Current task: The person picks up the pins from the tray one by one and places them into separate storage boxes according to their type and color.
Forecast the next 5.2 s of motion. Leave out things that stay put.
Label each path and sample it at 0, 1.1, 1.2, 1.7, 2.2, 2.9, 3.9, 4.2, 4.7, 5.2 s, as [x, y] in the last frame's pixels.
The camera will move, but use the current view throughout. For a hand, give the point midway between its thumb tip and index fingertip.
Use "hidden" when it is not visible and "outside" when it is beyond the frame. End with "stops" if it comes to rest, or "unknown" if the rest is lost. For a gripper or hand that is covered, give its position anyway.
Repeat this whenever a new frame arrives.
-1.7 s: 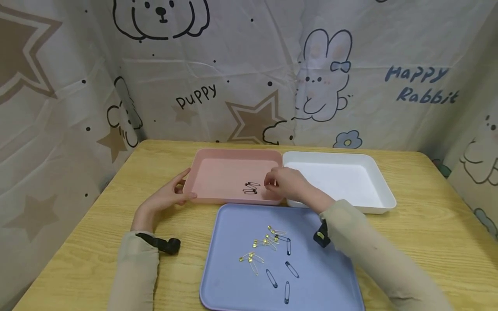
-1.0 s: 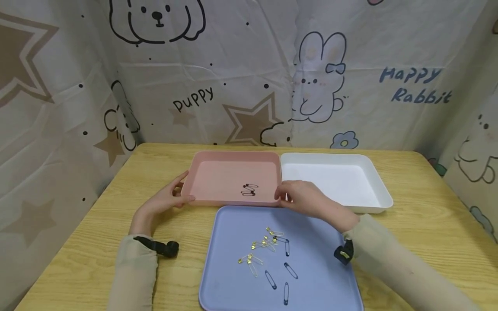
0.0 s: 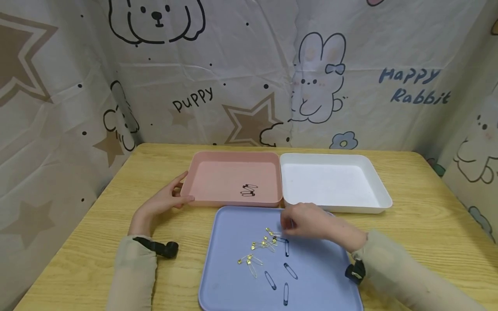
black safety pin: [280, 238] [282, 239] [282, 239] [285, 237] [286, 234] [277, 216] [264, 192] [261, 190] [255, 189] [255, 189]
right hand: [282, 230] [284, 237] [284, 237] [285, 234] [287, 230] [277, 213] [265, 193] [262, 190] [256, 188] [255, 187]

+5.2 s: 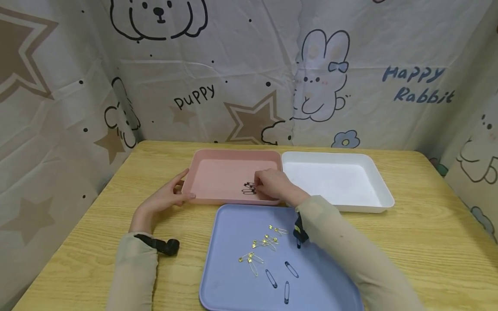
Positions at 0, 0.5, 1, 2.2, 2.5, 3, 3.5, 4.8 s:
black safety pin: [299, 243] [299, 243] [299, 243] [299, 243] [299, 243] [299, 243] [298, 241] [291, 232]
right hand: [256, 185] [256, 186] [259, 186] [277, 201] [284, 208] [294, 228] [295, 235] [294, 230]

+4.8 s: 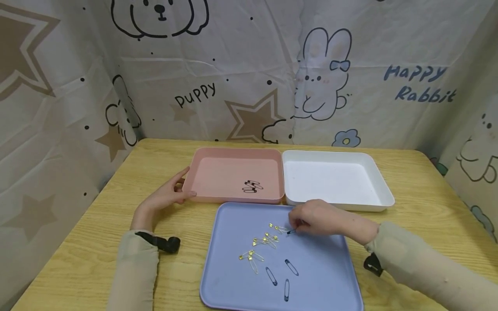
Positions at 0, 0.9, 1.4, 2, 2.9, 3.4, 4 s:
black safety pin: [292, 231] [277, 210] [272, 200] [265, 188] [258, 185] stops
right hand: [294, 228] [281, 208] [274, 198] [268, 187] [259, 184] stops

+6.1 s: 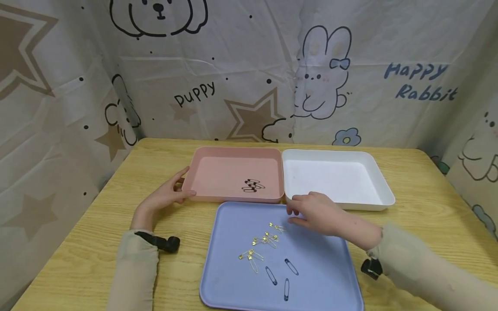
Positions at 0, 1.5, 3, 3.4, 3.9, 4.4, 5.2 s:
black safety pin: [292, 266] [290, 260] [277, 212] [275, 201] [266, 191] [259, 184] [250, 183]
right hand: [288, 216] [291, 257] [280, 212] [274, 202] [267, 191] [260, 186] [251, 183]

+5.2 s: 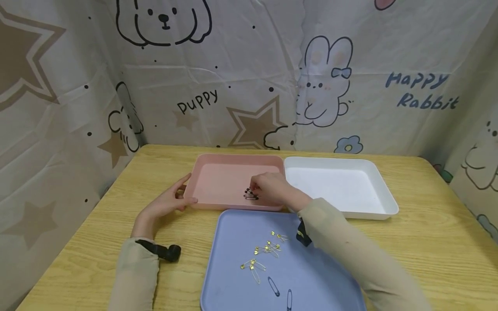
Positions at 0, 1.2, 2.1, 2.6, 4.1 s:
right hand: [253, 190] [251, 190] [261, 203] [270, 222] [290, 291]

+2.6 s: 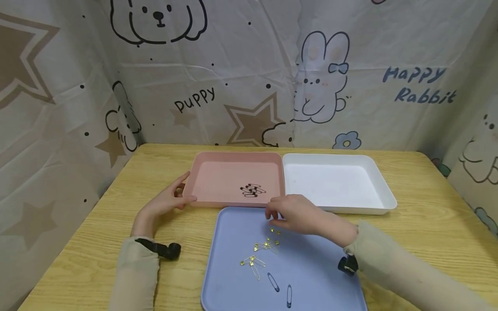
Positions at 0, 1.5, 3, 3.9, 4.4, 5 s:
black safety pin: [289, 295] [289, 295] [278, 252] [267, 203] [264, 193] [259, 191]
right hand: [268, 219] [289, 287] [281, 245] [271, 201] [265, 192] [261, 189]

